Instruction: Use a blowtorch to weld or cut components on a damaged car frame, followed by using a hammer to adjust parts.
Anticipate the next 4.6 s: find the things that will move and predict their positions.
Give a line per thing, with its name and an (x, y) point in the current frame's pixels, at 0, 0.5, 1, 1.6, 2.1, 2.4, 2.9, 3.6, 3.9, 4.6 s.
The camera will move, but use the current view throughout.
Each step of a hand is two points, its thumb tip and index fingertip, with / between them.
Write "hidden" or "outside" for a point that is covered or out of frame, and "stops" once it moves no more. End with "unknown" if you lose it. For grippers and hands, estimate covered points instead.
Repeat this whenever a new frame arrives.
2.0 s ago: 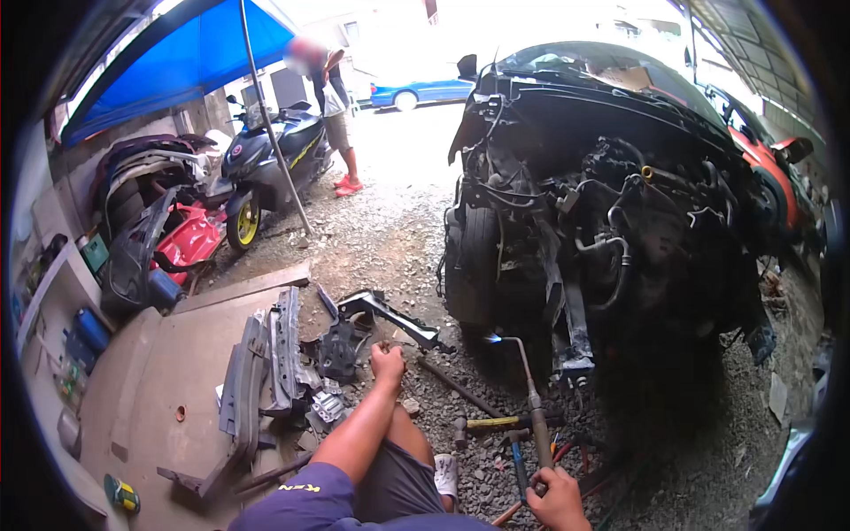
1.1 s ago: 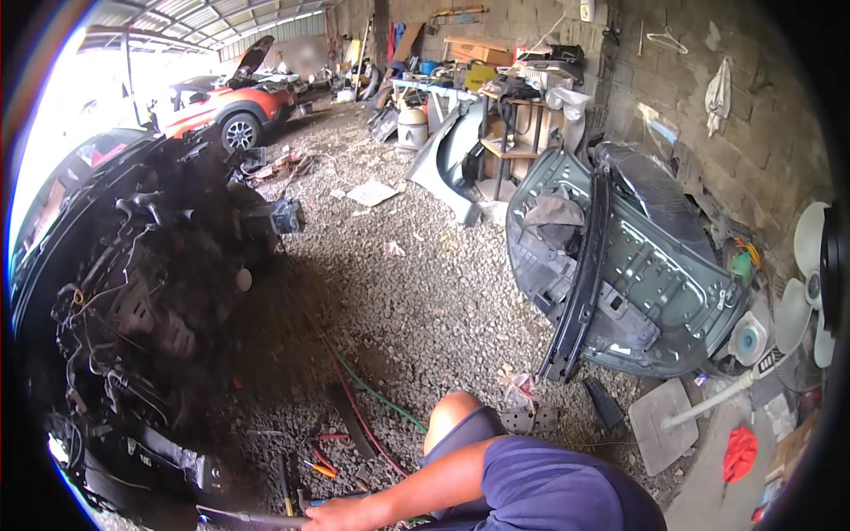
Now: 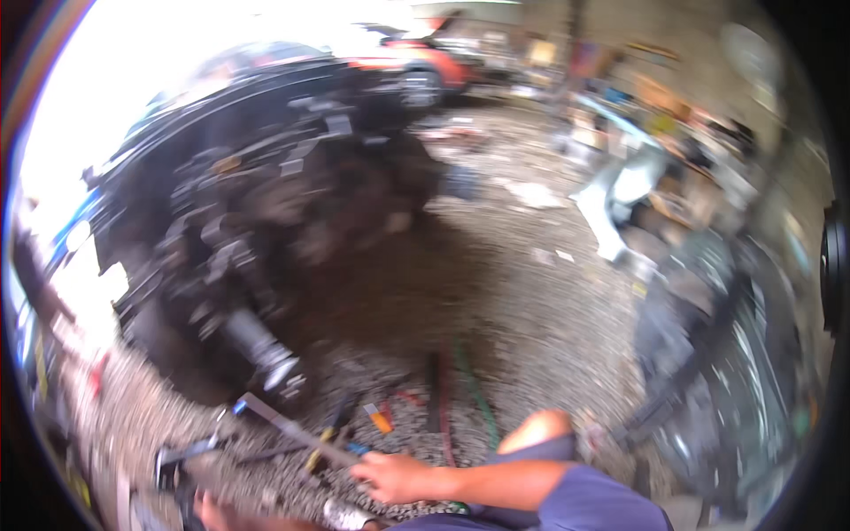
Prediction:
gas welding torch: (311, 441) (305, 437) (302, 437) (308, 435) (302, 433) (326, 425) (389, 398) (370, 413) stops
thin filler wire: hidden hidden hidden (212, 474) (224, 482) (213, 453) (241, 442) (250, 445) (245, 443) (239, 441)
left hand: (200, 479)/(193, 470) (217, 491)/(208, 483) (218, 493)/(208, 480) (219, 482)/(212, 471) (225, 483)/(221, 471) (227, 478)/(208, 455) (254, 474)/(238, 444) (261, 475)/(244, 445) (255, 471)/(243, 444) (248, 465)/(240, 438)
right hand: (373, 490)/(357, 476) (372, 489)/(367, 478) (373, 491)/(367, 478) (378, 488)/(374, 476) (377, 488)/(373, 478) (415, 500)/(411, 492) (455, 491)/(455, 481) (441, 494)/(436, 486) stops

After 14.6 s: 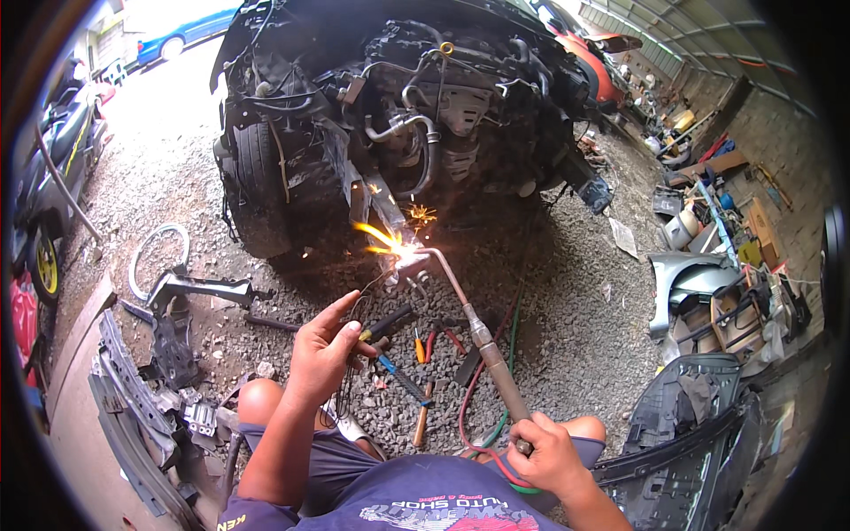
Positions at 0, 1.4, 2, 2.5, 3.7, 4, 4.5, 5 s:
thin filler wire: (360, 295) (363, 293) (363, 292) (364, 289) (370, 288) (373, 288) stops
left hand: (359, 325)/(357, 293) (362, 323)/(360, 291) (362, 321)/(361, 290) (363, 319)/(362, 288) (368, 318)/(366, 287) (370, 317)/(368, 285) (370, 318)/(370, 286) (373, 320)/(375, 288)

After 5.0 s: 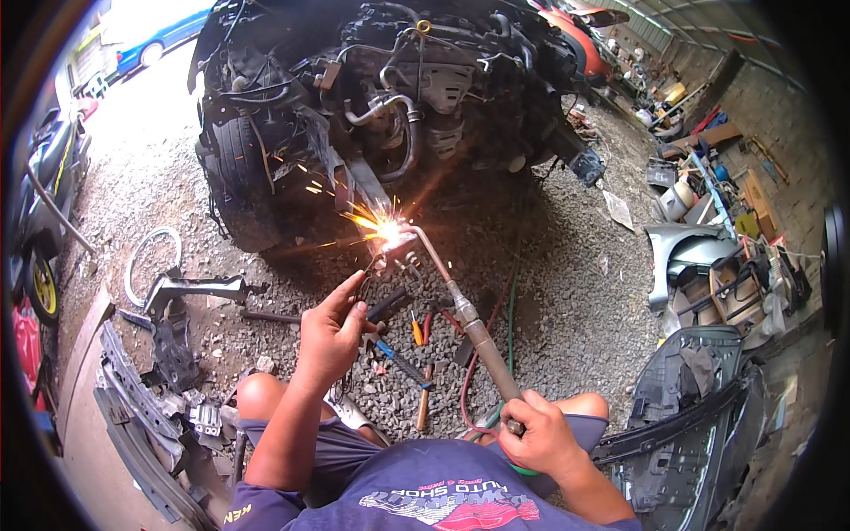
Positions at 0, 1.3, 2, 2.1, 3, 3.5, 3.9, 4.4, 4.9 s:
gas welding torch: (471, 320) (494, 319) (477, 321) stops
thin filler wire: (365, 273) (378, 270) (379, 269) (380, 269) (382, 265) stops
left hand: (363, 306)/(363, 273) (374, 305)/(376, 271) (372, 302)/(374, 269) (371, 303)/(374, 270) (375, 296)/(376, 265) stops

